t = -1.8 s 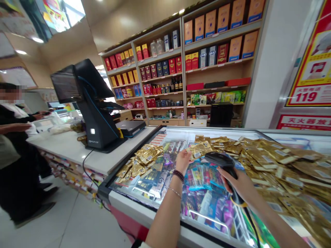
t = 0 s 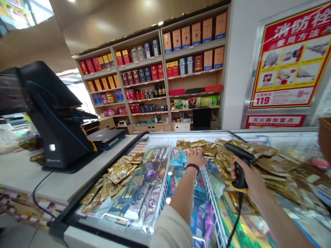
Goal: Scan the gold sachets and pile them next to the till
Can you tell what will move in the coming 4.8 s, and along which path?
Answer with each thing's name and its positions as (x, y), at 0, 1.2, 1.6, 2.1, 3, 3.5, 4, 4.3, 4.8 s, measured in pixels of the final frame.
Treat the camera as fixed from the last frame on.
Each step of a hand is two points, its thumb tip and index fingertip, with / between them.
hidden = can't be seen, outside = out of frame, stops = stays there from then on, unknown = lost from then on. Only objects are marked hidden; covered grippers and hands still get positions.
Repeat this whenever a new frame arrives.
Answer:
black and yellow barcode scanner: (239, 161) (228, 165) (212, 171) (206, 175) (189, 172) (170, 171) (181, 169) (206, 171) (241, 179)
gold sachet: hidden (191, 163) (180, 159) (179, 156) (152, 160) (119, 168) (119, 167) hidden hidden
left hand: (207, 159)/(203, 149) (185, 155)/(184, 157) (173, 160)/(172, 159) (171, 159)/(171, 155) (148, 163)/(146, 159) (115, 171)/(106, 164) (117, 169)/(110, 163) (152, 161)/(149, 154) (198, 170)/(190, 166)
right hand: (231, 156)/(233, 161) (219, 160)/(221, 166) (202, 170)/(207, 177) (197, 177)/(207, 189) (180, 168)/(183, 174) (162, 169)/(166, 174) (175, 165)/(178, 168) (198, 167)/(200, 170) (233, 171)/(231, 175)

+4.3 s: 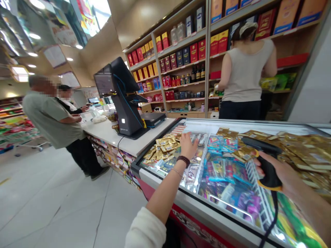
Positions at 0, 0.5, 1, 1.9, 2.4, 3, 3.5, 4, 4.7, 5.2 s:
black and yellow barcode scanner: (265, 157) (325, 177) (308, 175) (288, 176) (287, 174) (242, 152) (317, 152) outside outside outside
gold sachet: hidden (243, 152) (240, 150) (239, 147) (229, 147) (166, 141) hidden hidden hidden hidden
gold sachet: hidden hidden hidden hidden hidden hidden hidden hidden (252, 142) (220, 144)
left hand: (196, 140)/(193, 134) (248, 157)/(237, 152) (232, 149)/(229, 146) (229, 146)/(230, 146) (220, 146)/(217, 142) (172, 139)/(170, 137) (194, 138)/(195, 138) (312, 165)/(285, 155) (259, 150)/(260, 153) (219, 144)/(214, 143)
right hand: (254, 151)/(255, 156) (312, 166)/(306, 170) (292, 166)/(290, 171) (274, 171)/(276, 181) (272, 165)/(276, 173) (233, 147)/(236, 152) (300, 144)/(299, 148) outside outside (315, 160)/(317, 168)

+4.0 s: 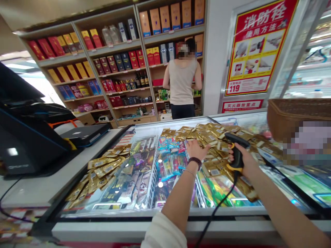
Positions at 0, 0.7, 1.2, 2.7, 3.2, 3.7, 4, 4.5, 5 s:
black and yellow barcode scanner: (237, 148) (234, 148) (215, 146) hidden hidden (186, 146) (218, 141) (224, 147) (219, 148)
gold sachet: hidden (183, 138) (163, 147) (161, 149) (101, 161) hidden hidden hidden hidden
left hand: (210, 145)/(199, 142) (187, 143)/(188, 145) (161, 147)/(158, 147) (156, 149)/(156, 148) (108, 156)/(110, 151) (116, 154)/(116, 152) (155, 148)/(157, 145) (194, 151)/(185, 148) (175, 148)/(174, 149)
right hand: (229, 144)/(230, 147) (228, 142)/(227, 147) (207, 143)/(210, 147) unknown

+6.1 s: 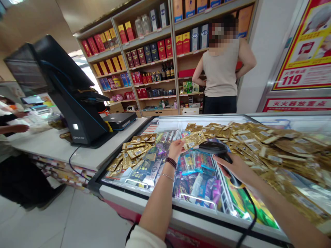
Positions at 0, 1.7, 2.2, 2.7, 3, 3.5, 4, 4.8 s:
black and yellow barcode scanner: (220, 154) (204, 147) (233, 143) (263, 151) (287, 158) (281, 157) (254, 151) (220, 151)
gold sachet: (193, 140) (134, 142) hidden hidden hidden hidden hidden hidden
gold sachet: hidden hidden hidden hidden (231, 154) (213, 154) (204, 151) (190, 136)
left hand: (187, 139)/(187, 142) (136, 144)/(136, 143) (148, 137)/(147, 134) (235, 157)/(224, 148) (236, 158)/(223, 147) (201, 151)/(196, 150) (191, 145)/(191, 145) (181, 137)/(181, 134)
right hand: (212, 157)/(221, 167) (195, 144)/(200, 147) (220, 138)/(221, 141) unknown

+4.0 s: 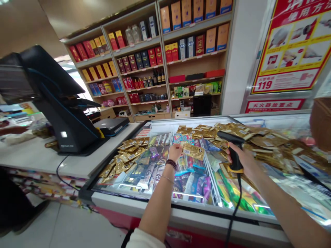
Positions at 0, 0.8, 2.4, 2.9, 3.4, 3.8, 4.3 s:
black and yellow barcode scanner: (233, 147) (206, 149) hidden (240, 141) (260, 151) (256, 149) (226, 144)
gold sachet: (193, 151) (180, 138) (139, 142) hidden hidden hidden hidden
gold sachet: hidden hidden hidden hidden hidden (207, 144) (184, 139)
left hand: (182, 146)/(182, 146) (173, 139)/(173, 136) (131, 146)/(133, 141) (169, 144)/(174, 143) (226, 147)/(217, 144) (207, 147)/(206, 146) (179, 142)/(176, 143)
right hand: (226, 142)/(226, 146) (199, 151)/(203, 158) unknown

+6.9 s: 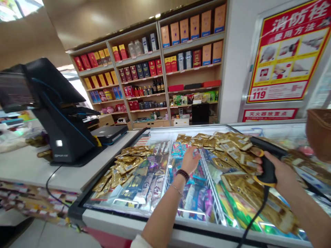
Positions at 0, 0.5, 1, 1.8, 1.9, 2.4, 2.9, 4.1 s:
black and yellow barcode scanner: (268, 157) (265, 158) (245, 158) (217, 158) (217, 158) (216, 158) (217, 158) (187, 159)
gold sachet: hidden (212, 156) (193, 152) (187, 148) (187, 148) (187, 148) (187, 149) (125, 158)
left hand: (200, 154)/(198, 148) (216, 163)/(209, 153) (191, 154)/(185, 150) (186, 151)/(183, 149) (185, 151)/(183, 149) (186, 151)/(184, 149) (185, 151)/(183, 150) (128, 171)/(128, 161)

